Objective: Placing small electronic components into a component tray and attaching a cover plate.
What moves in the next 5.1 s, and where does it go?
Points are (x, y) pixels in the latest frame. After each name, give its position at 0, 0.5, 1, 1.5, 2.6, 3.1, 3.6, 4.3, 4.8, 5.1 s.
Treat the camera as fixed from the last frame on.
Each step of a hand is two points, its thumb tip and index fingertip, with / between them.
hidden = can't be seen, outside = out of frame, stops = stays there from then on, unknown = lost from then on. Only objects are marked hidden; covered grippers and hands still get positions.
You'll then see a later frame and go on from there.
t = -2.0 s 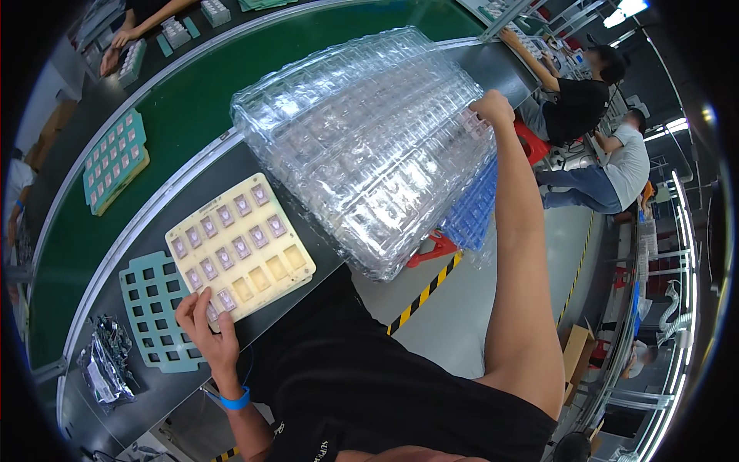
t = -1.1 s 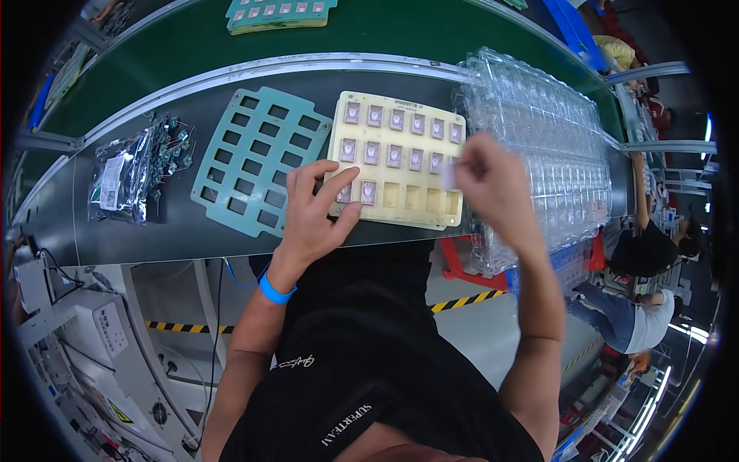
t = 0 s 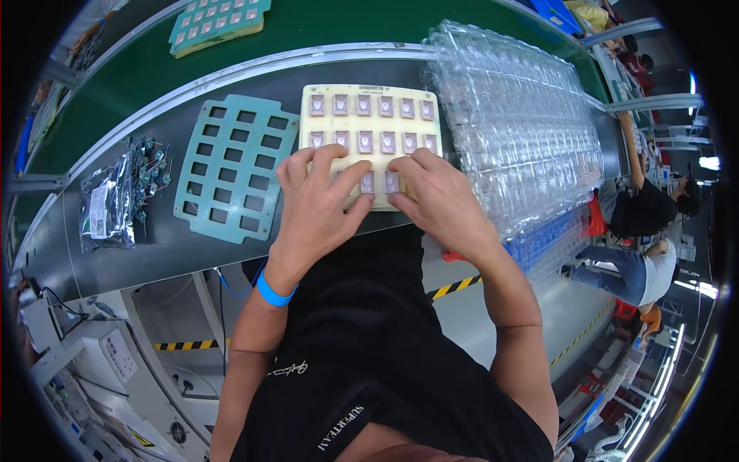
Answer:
cream component tray: (369, 144) (361, 149) (354, 151) (365, 147) stops
left hand: (362, 197)/(366, 169) (318, 200)/(319, 169) (310, 202)/(306, 172) (329, 201)/(323, 172) (332, 196)/(329, 172) (301, 207)/(296, 181) (315, 191)/(301, 157) (317, 200)/(288, 158) (197, 169)/(180, 153) (191, 160)/(182, 153)
right hand: (398, 196)/(400, 171) (583, 149)/(582, 148) (595, 167)/(598, 168) (602, 155)/(603, 156) (425, 196)/(419, 168) (428, 195)/(422, 165) (428, 198)/(434, 159) (408, 217)/(440, 170) (419, 214)/(444, 172) (418, 210)/(441, 171)

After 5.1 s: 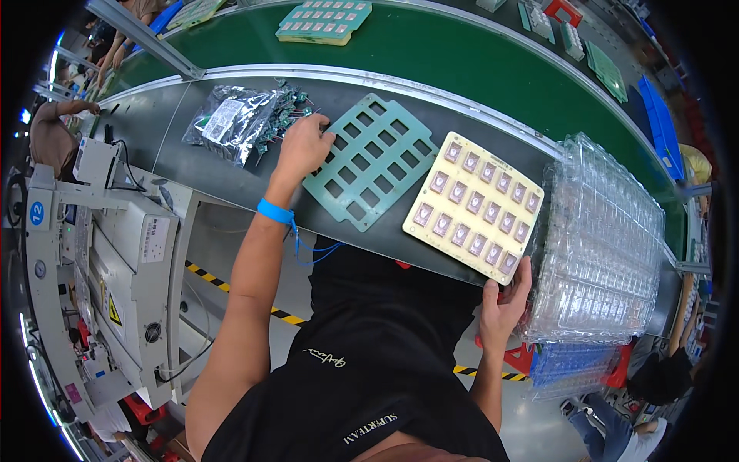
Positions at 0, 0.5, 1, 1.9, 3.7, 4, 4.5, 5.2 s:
green cover plate: (369, 161) (354, 89) (496, 219) (470, 212) (480, 207) stops
left hand: (330, 134)/(324, 123) (294, 89)/(301, 86) (446, 251)/(456, 246) (355, 194)/(369, 170) (411, 178)/(411, 162) (413, 177)/(413, 159) (410, 176)/(411, 158) (417, 176)/(417, 165)
right hand: (491, 281)/(524, 258) (492, 287)/(533, 265) (569, 269)/(558, 228) (549, 248)/(557, 224) (525, 244)/(542, 228) (526, 242)/(545, 225) (515, 257)/(536, 238) (519, 255)/(530, 245)

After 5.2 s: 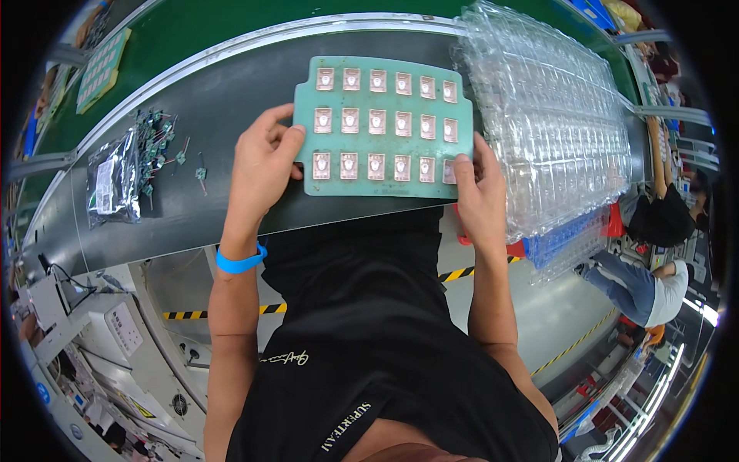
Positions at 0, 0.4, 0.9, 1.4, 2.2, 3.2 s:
cream component tray: (385, 127) (397, 124) (383, 119) (267, 16) (228, 8) (186, 16)
green cover plate: (385, 126) (403, 119) (392, 108) (273, 1) (227, 2) (183, 10)
cream component tray: hidden hidden hidden (381, 130) (381, 130) (364, 116)
left hand: (301, 125)/(299, 111) (318, 116)/(320, 125) (287, 123)/(293, 146) (205, 150)/(215, 141) (250, 170)/(240, 146) (319, 185)/(310, 162)
right hand: (460, 155)/(469, 137) (473, 156)/(464, 144) (488, 159)/(467, 126) outside outside (410, 146)/(424, 114)

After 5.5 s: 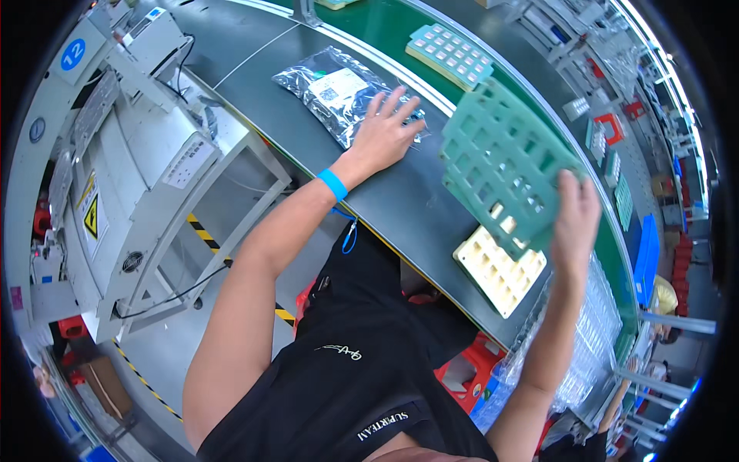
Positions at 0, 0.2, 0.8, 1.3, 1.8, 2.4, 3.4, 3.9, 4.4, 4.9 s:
green cover plate: (508, 165) (465, 157) (478, 176) (410, 175) (439, 177) stops
left hand: (411, 133)/(421, 125) (413, 158)/(418, 151) (416, 121)/(427, 112) (384, 90)/(391, 81) (504, 280)/(518, 269) (585, 384)/(584, 377) (595, 294)/(594, 277) (500, 210)/(493, 205) (504, 211)/(498, 205) (499, 201)/(499, 199)
right hand: (571, 174)/(567, 175) (466, 194)/(484, 193) (472, 222)/(486, 220) (354, 195)/(367, 189) (575, 333)/(582, 332) (574, 393)/(575, 389) (592, 369)/(592, 364) (527, 236)/(526, 232) (556, 256)/(558, 244) (582, 396)/(582, 393)

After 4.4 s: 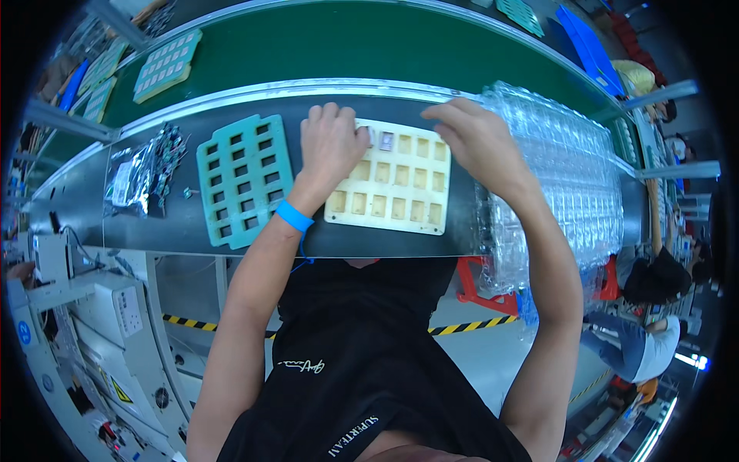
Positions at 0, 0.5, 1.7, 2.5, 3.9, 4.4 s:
clear plastic blister tray: (552, 179) (552, 179) (552, 179) (552, 179) (553, 163) (597, 114)
small pink component: (365, 136) (354, 134) (345, 134) hidden (344, 133) (344, 133)
small pink component: (386, 141) (386, 141) (386, 141) (385, 141) (363, 135) (363, 135)
small pink component: hidden hidden (387, 140) (404, 143) (383, 138) (383, 138)
left hand: (358, 129)/(346, 128) (344, 125)/(343, 123) (346, 144)/(353, 119) (383, 145)/(389, 132) (493, 201)/(491, 182) (514, 172)/(505, 165)
right hand: (441, 128)/(431, 115) (615, 234)/(614, 230) (415, 143)/(412, 135) (409, 155)/(405, 129) (542, 168)/(549, 157) (607, 179)/(604, 166)

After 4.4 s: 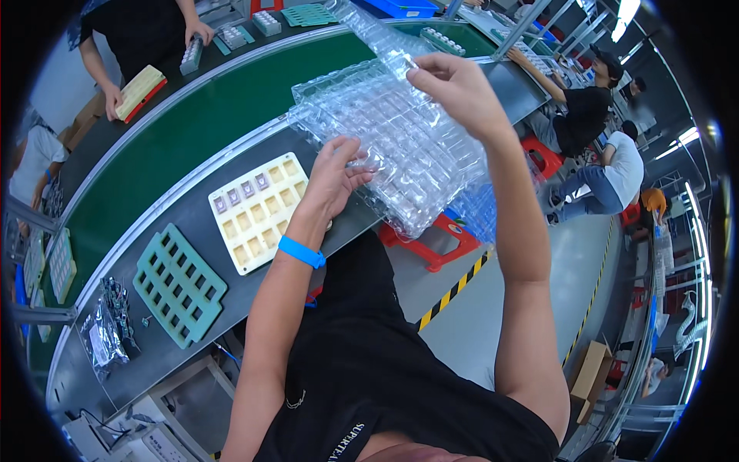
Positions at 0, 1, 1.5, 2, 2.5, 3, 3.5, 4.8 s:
clear plastic blister tray: (387, 40) (427, 112) (569, 170) (508, 195) (504, 198) (500, 197) (504, 195) (473, 195)
left hand: (352, 137)/(350, 138) (361, 129)/(364, 120) (388, 183)/(386, 162) (374, 176)/(377, 158) (341, 168)/(344, 152) (325, 156)/(300, 131) (314, 144)/(285, 121) (292, 153)/(264, 141)
right hand: (409, 75)/(409, 69) (491, 165)/(495, 146) (579, 235)/(584, 222) (529, 242)/(533, 232) (523, 247)/(524, 238) (525, 231)/(526, 233) (521, 247)/(533, 235) (467, 262)/(457, 250)

